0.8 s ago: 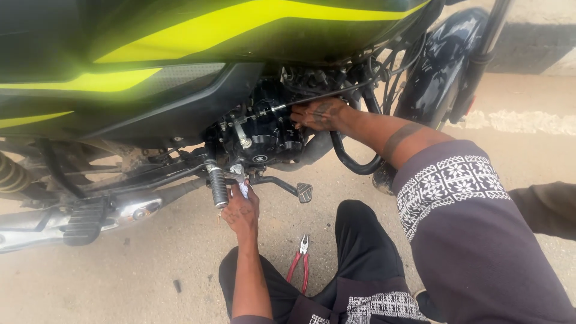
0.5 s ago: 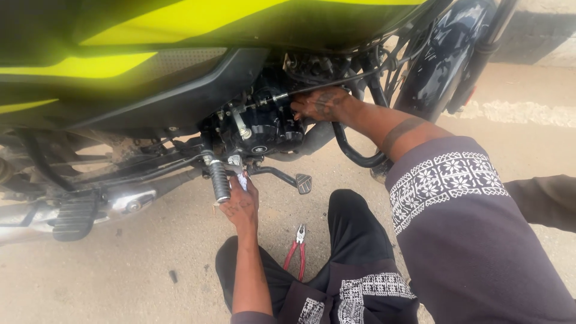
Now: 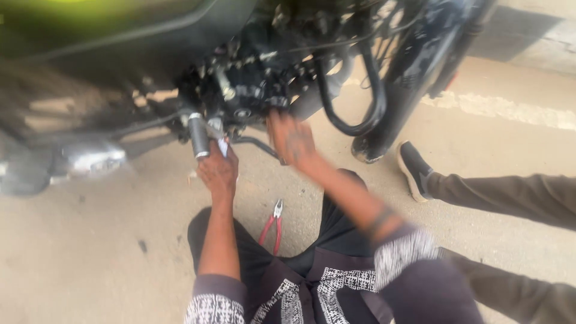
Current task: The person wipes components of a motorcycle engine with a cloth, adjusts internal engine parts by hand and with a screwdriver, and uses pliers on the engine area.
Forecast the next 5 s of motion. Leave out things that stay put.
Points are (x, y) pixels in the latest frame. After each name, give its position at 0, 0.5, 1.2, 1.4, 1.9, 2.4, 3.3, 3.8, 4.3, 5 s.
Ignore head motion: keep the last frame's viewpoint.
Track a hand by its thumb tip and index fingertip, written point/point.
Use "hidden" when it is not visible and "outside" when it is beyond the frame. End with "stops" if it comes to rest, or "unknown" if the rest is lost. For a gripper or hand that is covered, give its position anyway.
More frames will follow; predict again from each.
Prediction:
red-handled pliers: (275, 220) (273, 227) (282, 203) (286, 162) (287, 98) (289, 84) (320, 68) (311, 54) (303, 56) (307, 55)
small white cloth: (222, 147) (220, 156) (217, 146) (212, 138) (219, 145) stops
left hand: (226, 142)/(217, 144) (222, 147)/(213, 150) (223, 140)/(213, 142) (217, 135)/(208, 136) (223, 140)/(214, 145) stops
right hand: (278, 132)/(280, 129) (265, 225)/(271, 232) (282, 227)/(280, 217) (292, 191)/(279, 172) (284, 111)/(266, 97) (277, 94)/(249, 90) (337, 62)/(295, 45) (332, 44)/(288, 40) (322, 48)/(283, 43) (328, 56)/(284, 44)

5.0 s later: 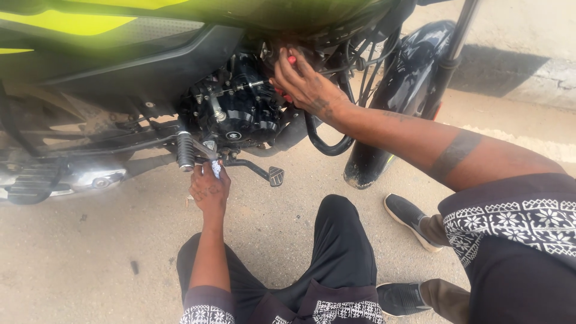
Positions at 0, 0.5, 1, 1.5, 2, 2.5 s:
red-handled pliers: (284, 88) (285, 85) (281, 71) (289, 78) (286, 142) (313, 155)
small white cloth: (216, 168) (216, 168) (215, 168) (215, 166) (214, 181) hidden
left hand: (220, 165)/(210, 165) (220, 165)/(210, 165) (219, 165)/(209, 164) (220, 163)/(210, 163) (219, 174)/(212, 177) (231, 182)/(227, 176)
right hand: (313, 87)/(271, 76) (311, 84)/(270, 73) (298, 60)/(283, 53) (306, 85)/(290, 71) (316, 134)/(302, 107) (331, 140)/(324, 119)

